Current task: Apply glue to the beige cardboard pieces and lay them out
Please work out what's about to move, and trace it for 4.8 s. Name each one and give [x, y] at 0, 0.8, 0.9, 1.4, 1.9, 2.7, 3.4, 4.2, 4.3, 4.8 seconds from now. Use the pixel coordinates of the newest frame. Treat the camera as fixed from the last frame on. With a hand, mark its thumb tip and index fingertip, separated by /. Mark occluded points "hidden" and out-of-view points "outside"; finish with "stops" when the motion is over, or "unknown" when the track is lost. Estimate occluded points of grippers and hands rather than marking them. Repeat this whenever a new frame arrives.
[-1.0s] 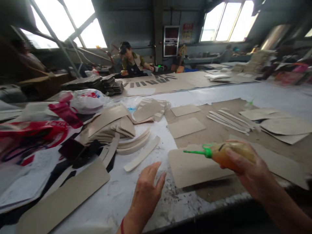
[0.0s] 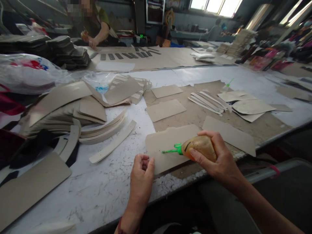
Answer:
glue bottle with green nozzle: [198, 149] [210, 154] [204, 153] [236, 148] [237, 149] [235, 147] [211, 150] [183, 155] [181, 155] [181, 153]
beige tabbed cardboard piece: [173, 150] [176, 150] [176, 150] [177, 151] [177, 153] [177, 152] [180, 155] [173, 164] [172, 164] [170, 163]
left hand: [155, 157]/[149, 160] [154, 159]/[149, 163] [154, 159]/[149, 163] [154, 161]/[147, 166] [155, 164]/[145, 168] [156, 164]/[146, 171] [158, 170]/[148, 173] [154, 172]/[150, 175] [153, 172]/[149, 171] [149, 165]/[147, 164]
right hand: [192, 149]/[199, 137] [205, 154]/[210, 141] [199, 154]/[205, 141] [232, 145]/[239, 137] [231, 147]/[239, 139] [227, 145]/[235, 135] unknown

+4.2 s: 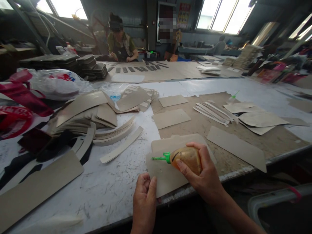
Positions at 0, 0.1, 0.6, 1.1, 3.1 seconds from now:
glue bottle with green nozzle: [185, 160] [183, 160] [183, 158] [185, 157] [234, 162]
left hand: [158, 175]/[154, 179] [157, 175]/[153, 175] [153, 168]/[151, 168] [155, 168]/[154, 170] [155, 169]/[150, 172]
right hand: [180, 160]/[187, 147] [179, 159]/[186, 146] [178, 159]/[186, 145] [180, 157]/[187, 145] [233, 156]/[234, 151]

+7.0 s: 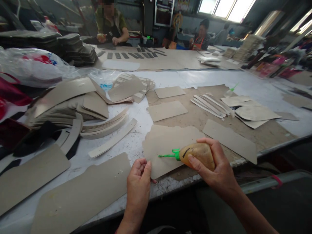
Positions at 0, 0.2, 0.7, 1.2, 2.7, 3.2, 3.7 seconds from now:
glue bottle with green nozzle: [196, 156] [194, 154] [199, 158] [200, 157] [238, 157] [248, 160] [184, 157]
beige tabbed cardboard piece: [172, 150] [171, 150] [174, 151] [175, 153] hidden [178, 160] [173, 165]
right hand: [190, 156]/[197, 144] [189, 154]/[197, 142] [192, 159]/[199, 145] [196, 157]/[205, 144] [230, 156]/[238, 145] [240, 158]/[249, 148] [179, 158]/[187, 144]

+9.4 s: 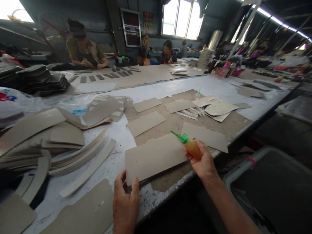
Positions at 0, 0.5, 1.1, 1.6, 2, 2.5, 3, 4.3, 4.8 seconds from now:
glue bottle with green nozzle: [193, 148] [176, 152] [159, 155] [156, 154] [174, 155] [201, 148] [202, 149] [204, 148] [161, 150]
left hand: [134, 176]/[125, 171] [139, 183]/[141, 174] [139, 184]/[140, 176] [138, 185]/[140, 176] [138, 185]/[140, 176] [140, 182]/[142, 175] [139, 183]/[141, 173] [139, 184]/[142, 174] [139, 189]/[144, 178]
right hand: [196, 141]/[194, 142] [171, 151]/[177, 141] [154, 157]/[159, 145] [151, 156]/[156, 142] [168, 155]/[174, 143] [195, 147]/[203, 138] [197, 147]/[203, 138] [198, 147]/[203, 137] [157, 151]/[163, 139]

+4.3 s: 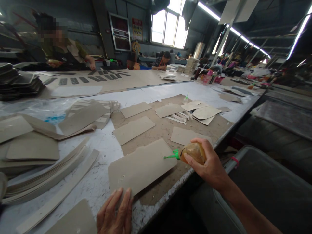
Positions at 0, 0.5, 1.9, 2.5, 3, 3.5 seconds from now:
glue bottle with green nozzle: [192, 154] [149, 160] [171, 142] [179, 139] [178, 149] [178, 153]
left hand: [125, 200]/[128, 190] [125, 207]/[131, 193] unknown
right hand: [187, 154]/[191, 143] [145, 162]/[151, 147] [166, 142]/[172, 133] [174, 139]/[181, 130] [180, 141]/[180, 141] [181, 147]/[181, 145]

